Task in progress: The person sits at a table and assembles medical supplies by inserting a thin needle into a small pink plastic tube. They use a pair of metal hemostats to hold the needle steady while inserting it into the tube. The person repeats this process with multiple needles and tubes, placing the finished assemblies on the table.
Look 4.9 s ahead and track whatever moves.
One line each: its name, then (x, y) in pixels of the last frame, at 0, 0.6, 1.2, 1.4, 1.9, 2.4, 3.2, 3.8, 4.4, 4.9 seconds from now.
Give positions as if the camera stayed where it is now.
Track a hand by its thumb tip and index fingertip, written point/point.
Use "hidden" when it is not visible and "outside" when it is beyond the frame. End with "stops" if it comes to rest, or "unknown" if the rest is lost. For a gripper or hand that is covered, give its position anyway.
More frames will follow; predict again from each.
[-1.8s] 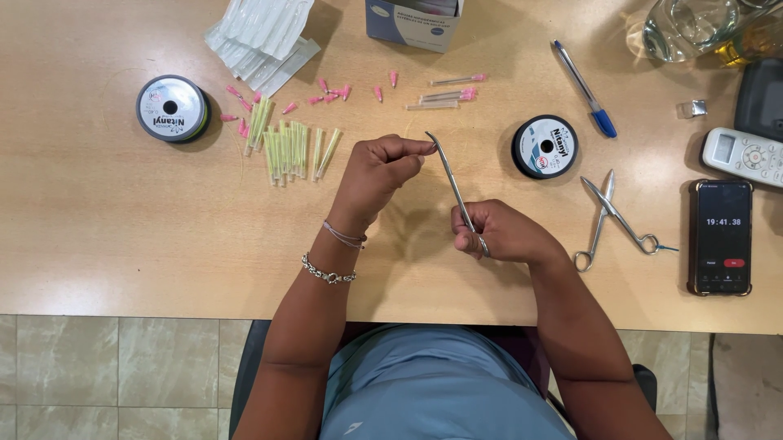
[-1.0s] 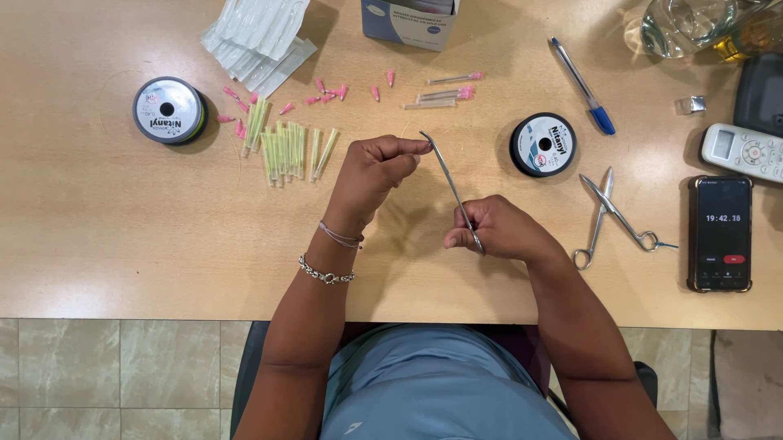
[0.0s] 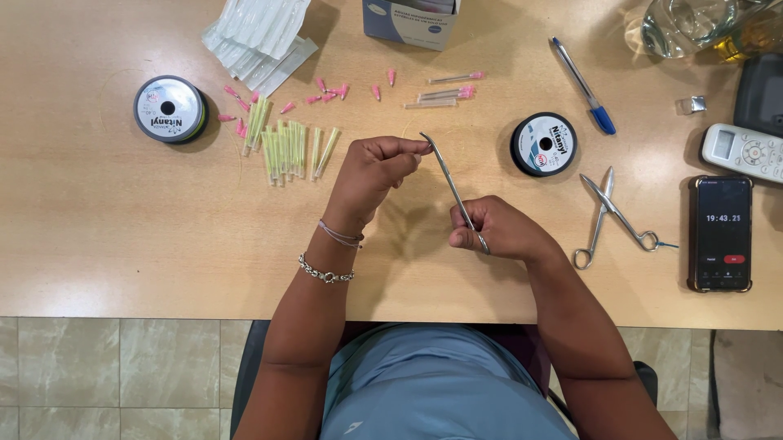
metal hemostat: (456, 194) (456, 193) (454, 195) (459, 193) (459, 251) stops
thin needle with yellow-green thread: (429, 144) (429, 143) (427, 145) (427, 145) (407, 117) (448, 148) (464, 162) (455, 158) (482, 160) (463, 163)
left hand: (417, 161)/(427, 145) (417, 159)/(426, 142) (417, 159)/(427, 142) (416, 156)/(427, 140) (400, 135)/(408, 122) (442, 159)/(445, 152) (455, 175)/(459, 171) (416, 149)/(422, 125) (456, 203)/(473, 175) (452, 177)/(460, 173)
right hand: (446, 242)/(467, 241) (447, 240)/(466, 240) (441, 238)/(464, 239) (441, 250)/(457, 238) (484, 285)/(489, 243) (465, 158)/(463, 152) (479, 140)/(483, 156) (459, 156)/(463, 161) (493, 154)/(487, 155) (476, 163)/(469, 167)

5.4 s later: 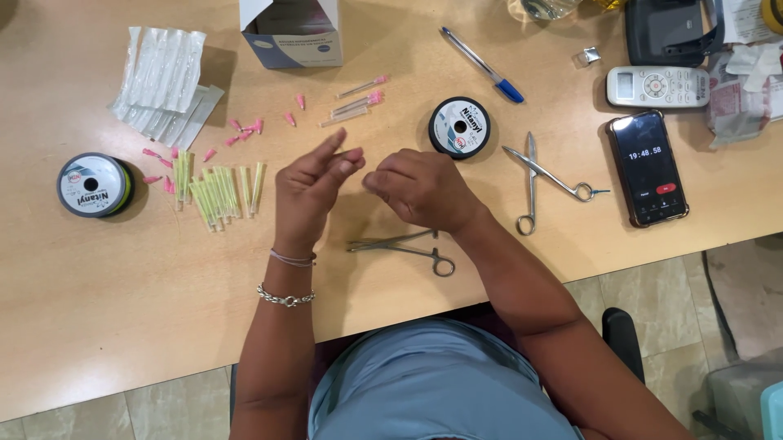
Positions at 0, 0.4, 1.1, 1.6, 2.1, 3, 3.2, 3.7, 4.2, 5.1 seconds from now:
thin needle with yellow-green thread: (365, 178) (394, 156) (394, 160) (376, 165) (374, 165) (378, 170) (377, 167) (387, 192) (384, 205) (378, 172)
left hand: (352, 169)/(346, 137) (384, 200)/(392, 169) (389, 197)/(397, 175) (375, 180)/(376, 153) (373, 172)/(373, 148) (375, 176)/(377, 155) (376, 180)/(379, 159) (385, 203)/(375, 172) (385, 218)/(384, 183) (379, 175)/(378, 166)
right hand: (368, 179)/(377, 184) (394, 148)/(396, 151) (395, 153)/(396, 156) (385, 156)/(389, 164) (385, 163)/(381, 171) (394, 174)/(388, 184) (394, 171)/(396, 171) (392, 195)/(378, 157) (381, 218)/(376, 211) (383, 166)/(384, 168)

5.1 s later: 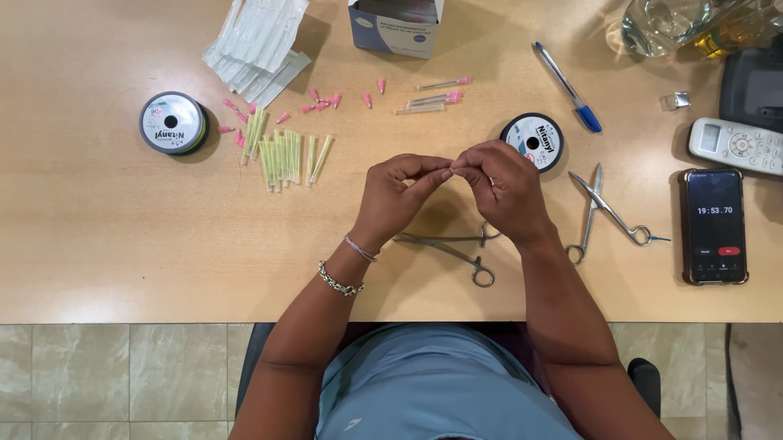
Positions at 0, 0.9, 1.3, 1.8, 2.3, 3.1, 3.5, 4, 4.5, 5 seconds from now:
thin needle with yellow-green thread: (450, 169) (451, 165) (445, 172) (442, 172) (436, 175) (446, 182) (507, 143) (516, 144) (512, 153) (492, 160)
clear plastic needle cap: (421, 110) (421, 110) (421, 110) (421, 110) (421, 110) (421, 110) (421, 110) (448, 130) (479, 155) (476, 163)
left hand: (450, 172)/(450, 163) (443, 168)/(441, 168) (441, 174)/(441, 175) (437, 169)/(441, 169) (436, 178)/(441, 173) (443, 176)/(436, 187) (433, 134)/(429, 122) (433, 123)/(431, 116) (480, 158)/(495, 150) (480, 162)/(493, 154)
right hand: (457, 164)/(457, 166) (436, 194)/(442, 142) (438, 182)/(428, 150) (444, 176)/(438, 157) (437, 178)/(437, 172) (459, 177)/(457, 179) (514, 144)/(509, 146) (524, 141)/(523, 144) (522, 152)/(521, 152) (501, 154)/(503, 155)

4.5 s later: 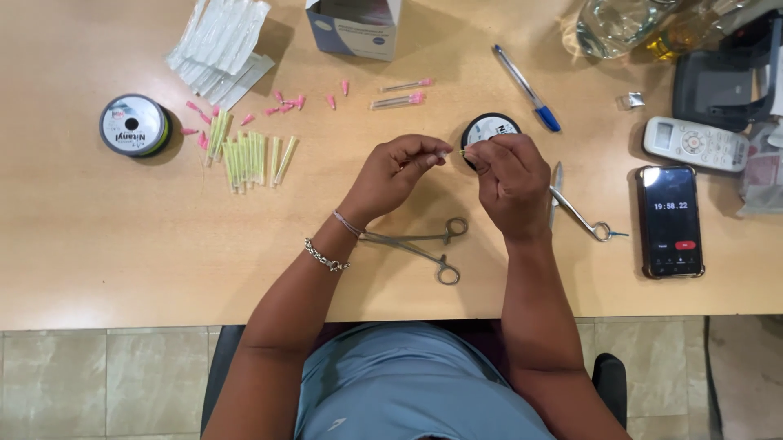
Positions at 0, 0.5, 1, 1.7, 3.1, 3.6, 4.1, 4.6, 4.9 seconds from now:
thin needle with yellow-green thread: (462, 150) (445, 157) (440, 158) (440, 162) (439, 177) stops
clear plastic needle cap: (434, 153) (431, 160) (426, 157) (428, 160) (431, 176) (432, 179) (430, 177) stops
left hand: (435, 156)/(449, 148) (435, 160)/(447, 152) (435, 159)/(440, 142) (442, 170)/(443, 147) (434, 184)/(430, 183) (432, 182)/(432, 179) (436, 181)/(438, 178) (431, 178)/(431, 178) (431, 180)/(430, 180)
right hand: (471, 148)/(472, 150) (453, 151)/(455, 153) (443, 154)/(447, 155) (439, 168)/(439, 156) (432, 193)/(436, 168) (437, 191)/(437, 171) (439, 184)/(437, 178) (435, 183)/(437, 166) (438, 184)/(439, 174)

